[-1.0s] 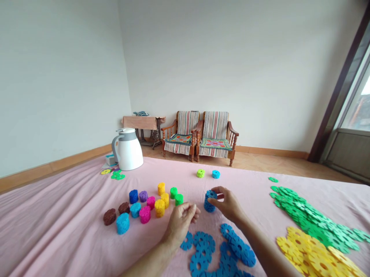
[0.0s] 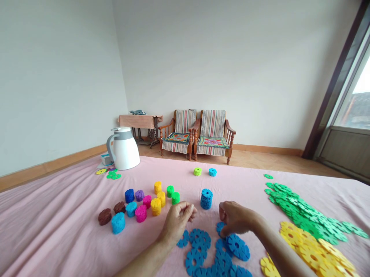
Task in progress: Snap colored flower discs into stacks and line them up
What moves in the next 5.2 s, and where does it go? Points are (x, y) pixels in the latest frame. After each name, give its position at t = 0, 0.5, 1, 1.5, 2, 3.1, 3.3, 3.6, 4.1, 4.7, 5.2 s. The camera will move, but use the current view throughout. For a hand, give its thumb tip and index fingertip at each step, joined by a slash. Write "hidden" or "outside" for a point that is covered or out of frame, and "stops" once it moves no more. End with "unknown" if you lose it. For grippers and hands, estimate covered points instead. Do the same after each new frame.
blue flower disc: (222, 229) (202, 211) (198, 205) (208, 190) (207, 192) (207, 192) (207, 192) (207, 192) (207, 192) hidden hidden
left hand: (197, 205)/(197, 214) (201, 211)/(200, 218) (195, 202)/(196, 214) (196, 203)/(197, 212) (196, 204)/(197, 213) (203, 222)/(206, 206) (203, 222)/(207, 208) (203, 221)/(209, 207) (188, 209)/(196, 204) (200, 226)/(218, 221) (197, 215)/(212, 209)
right hand: (225, 235)/(222, 223) (205, 208)/(205, 210) (199, 212)/(196, 199) (207, 191)/(209, 186) (209, 190)/(210, 186) (215, 185)/(207, 198) (215, 186)/(208, 199) (213, 187)/(208, 199) (218, 202)/(215, 201) (218, 201)/(211, 192) (217, 201)/(209, 194)

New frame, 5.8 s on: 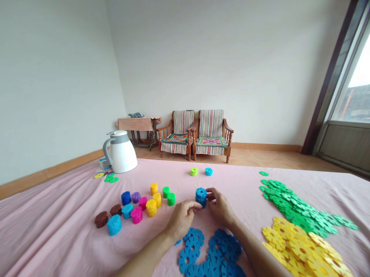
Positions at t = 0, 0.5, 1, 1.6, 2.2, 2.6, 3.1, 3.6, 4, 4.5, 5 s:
stack of blue flower discs: (201, 198) (201, 198) (200, 198) (197, 196) (193, 193) (192, 193) (185, 191) (181, 190) stops
left hand: (190, 211)/(203, 206) (178, 223)/(189, 226) (179, 224)/(189, 228) stops
right hand: (210, 202)/(205, 192) (213, 204)/(211, 193) (212, 197)/(212, 198) (207, 197)/(207, 197) (205, 196)/(204, 191) (204, 193)/(202, 192) (195, 194)/(194, 189) (193, 196)/(189, 190) stops

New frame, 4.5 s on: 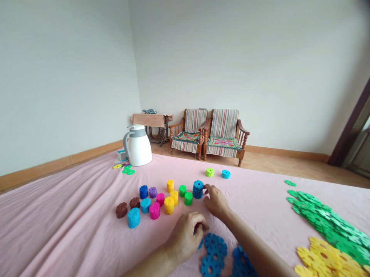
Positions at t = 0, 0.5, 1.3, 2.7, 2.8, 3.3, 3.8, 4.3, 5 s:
blue flower disc: hidden hidden (196, 239) (196, 239) (196, 239) (198, 239) (202, 223) (216, 215) (216, 215)
left hand: (199, 228)/(210, 233) (199, 228)/(210, 233) (188, 187)/(191, 193) (189, 197)/(199, 199) (192, 219)/(201, 216) (197, 248)/(199, 235) (200, 231)/(202, 220) (211, 220)/(216, 216) (215, 254)/(229, 256)
right hand: (209, 198)/(203, 190) (209, 198)/(203, 188) (210, 195)/(203, 187) (224, 201)/(216, 191) (234, 210)/(224, 199) (260, 235)/(246, 222) (263, 235)/(249, 223) (260, 234)/(248, 226) (260, 237)/(248, 227)

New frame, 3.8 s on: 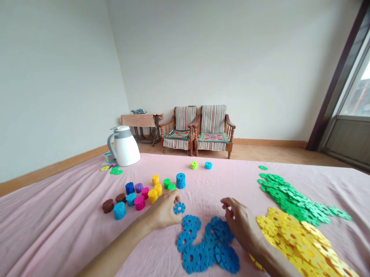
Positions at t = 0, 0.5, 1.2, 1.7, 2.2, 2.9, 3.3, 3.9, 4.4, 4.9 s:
blue flower disc: (179, 208) (191, 200) (190, 200) hidden hidden hidden hidden hidden hidden hidden
blue flower disc: (190, 222) (190, 222) (191, 222) (196, 221) (199, 213) (189, 194) (190, 197) (192, 199) stops
left hand: (178, 215)/(179, 206) (187, 205)/(192, 202) (187, 230)/(199, 230) (196, 223)/(202, 219) (201, 223)/(204, 212) (190, 201)/(191, 192) (189, 203)/(191, 194) (190, 212)/(190, 207) (187, 225)/(190, 214) (187, 223)/(189, 210)

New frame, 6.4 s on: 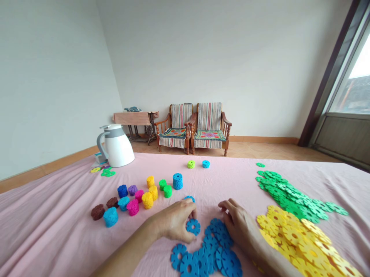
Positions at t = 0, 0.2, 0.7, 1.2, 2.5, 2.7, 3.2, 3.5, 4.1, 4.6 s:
blue flower disc: (193, 227) (192, 223) (188, 199) stops
left hand: (193, 241)/(196, 223) (191, 234)/(195, 218) (188, 203)/(191, 198) (190, 208)/(194, 193) (186, 209)/(191, 189) (187, 208)/(191, 190) (190, 208)/(191, 193) (215, 246)/(223, 226) (213, 240)/(225, 236) (199, 241)/(205, 223)
right hand: (227, 215)/(218, 210) (227, 215)/(218, 210) (227, 214)/(218, 210) (227, 215)/(218, 210) (226, 213)/(217, 211) (226, 214)/(218, 212) (226, 214)/(218, 212) (231, 206)/(223, 203) stops

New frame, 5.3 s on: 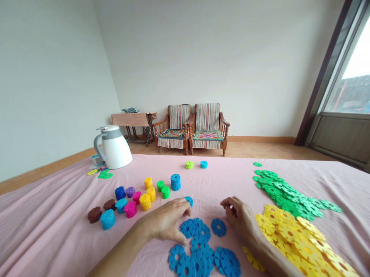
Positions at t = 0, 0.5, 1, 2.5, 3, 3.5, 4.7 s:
blue flower disc: (187, 229) (185, 226) (181, 230) (186, 201) (187, 201) (187, 200) hidden
blue flower disc: hidden hidden (190, 227) (190, 227) (190, 227) (189, 227) (187, 200)
left hand: (188, 247)/(191, 220) (186, 241)/(189, 222) (180, 244)/(184, 219) (185, 206)/(191, 199) (185, 206)/(192, 196) (189, 242)/(192, 223) (185, 207)/(187, 199)

